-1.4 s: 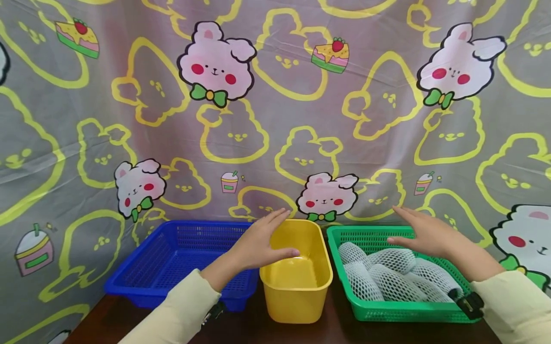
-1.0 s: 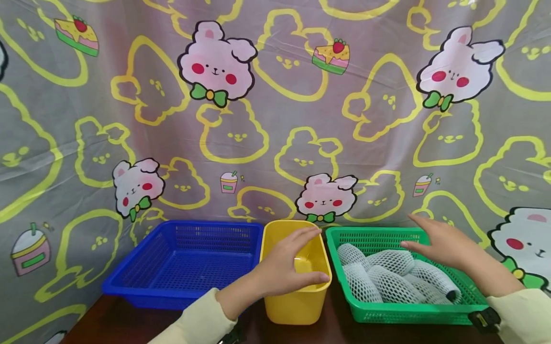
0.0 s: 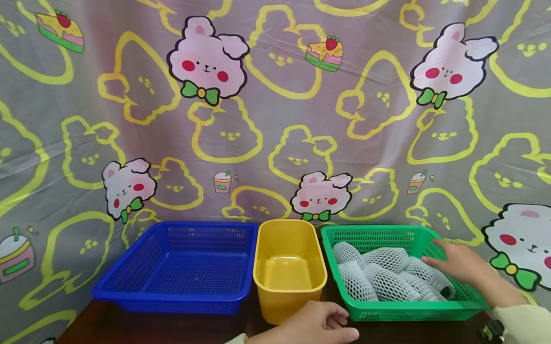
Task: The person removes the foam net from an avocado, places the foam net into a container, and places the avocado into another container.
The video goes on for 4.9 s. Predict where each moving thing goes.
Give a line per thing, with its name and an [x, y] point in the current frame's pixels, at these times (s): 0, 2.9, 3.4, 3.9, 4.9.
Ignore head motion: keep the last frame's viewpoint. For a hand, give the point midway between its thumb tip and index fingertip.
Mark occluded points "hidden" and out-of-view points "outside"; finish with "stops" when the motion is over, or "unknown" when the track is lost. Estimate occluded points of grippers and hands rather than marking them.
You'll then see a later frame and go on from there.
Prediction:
white foam net: [430, 275] hidden hidden [431, 252] [395, 242]
dark green avocado: [433, 278] hidden hidden [434, 256] [399, 244]
left hand: [353, 328] [354, 308] [354, 309] [354, 309] [347, 321]

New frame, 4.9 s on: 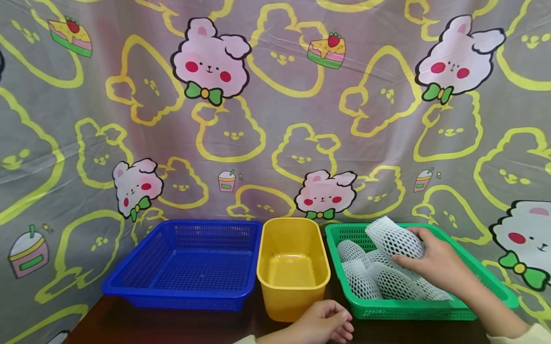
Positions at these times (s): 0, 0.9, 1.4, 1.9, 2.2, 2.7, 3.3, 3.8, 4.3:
white foam net: [395, 240] [345, 275] [319, 306] [304, 325] [297, 331] [293, 336] [294, 336] [297, 335] [301, 335]
dark green avocado: [401, 243] [351, 279] [326, 310] [310, 327] [303, 333] [298, 338] stops
left hand: [350, 319] [312, 329] [292, 336] [274, 339] [271, 338] [267, 340] [269, 337] [273, 339] [275, 342]
right hand: [399, 245] [345, 280] [321, 307] [307, 328] [302, 336] [299, 341] [299, 342] [303, 339] outside

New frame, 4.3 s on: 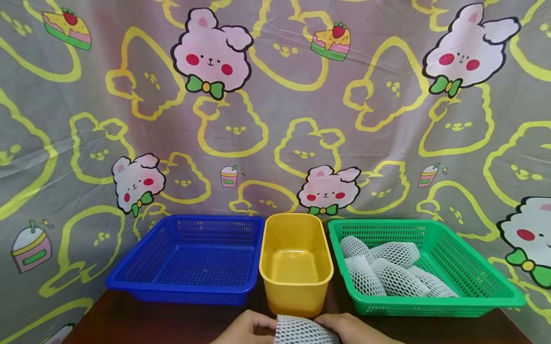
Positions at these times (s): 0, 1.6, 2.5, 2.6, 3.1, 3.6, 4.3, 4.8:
white foam net: [304, 332] [304, 331] [303, 332] [303, 332] [301, 333] [304, 334] [320, 329] [328, 320]
dark green avocado: [304, 334] [298, 335] [290, 334] [290, 335] [284, 334] [279, 333] [274, 331] [270, 327]
left hand: [278, 339] [294, 341] [281, 336] [280, 336] [281, 336] [279, 335] [271, 332] [265, 327]
right hand: [314, 342] outside [318, 339] [318, 339] [310, 341] [313, 341] [328, 334] [335, 324]

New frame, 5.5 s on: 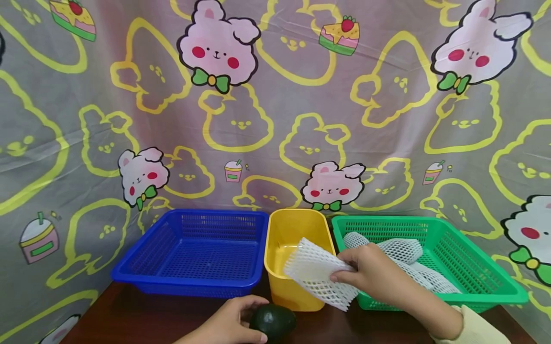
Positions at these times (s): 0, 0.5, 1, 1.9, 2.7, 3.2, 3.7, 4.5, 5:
white foam net: [320, 273] [303, 251] [303, 234] [302, 239] [304, 248] [307, 257] [308, 262] [314, 261] [314, 261]
dark green avocado: [273, 321] [271, 322] [273, 322] [277, 324] [276, 323] [275, 323] [275, 323] [268, 318] [254, 311]
left hand: [267, 321] [266, 322] [268, 322] [271, 323] [269, 324] [270, 323] [269, 323] [262, 317] [249, 309]
right hand: [329, 277] [316, 258] [313, 242] [308, 241] [307, 242] [307, 245] [308, 248] [299, 247] [286, 252]

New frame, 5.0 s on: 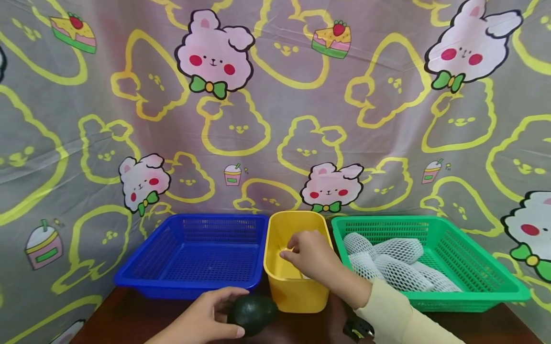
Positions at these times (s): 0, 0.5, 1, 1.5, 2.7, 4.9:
dark green avocado: [252, 312] [228, 284] [214, 266] [202, 256] [186, 254] hidden
left hand: [247, 310] [222, 284] [208, 266] [197, 257] [182, 256] unknown
right hand: [283, 254] [266, 273] [248, 298] [246, 312] [244, 288] [244, 288]

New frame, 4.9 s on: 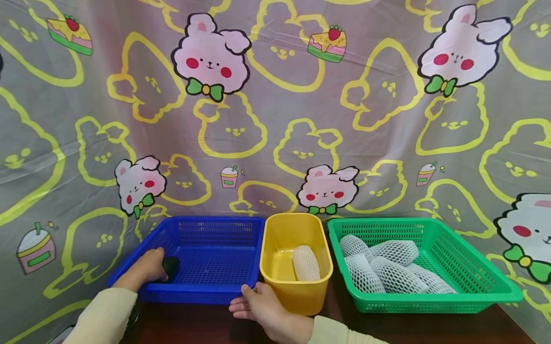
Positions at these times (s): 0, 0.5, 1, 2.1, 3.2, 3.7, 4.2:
right hand: [240, 291] [241, 291] [243, 299] [265, 287] [320, 248] [349, 234] [376, 232]

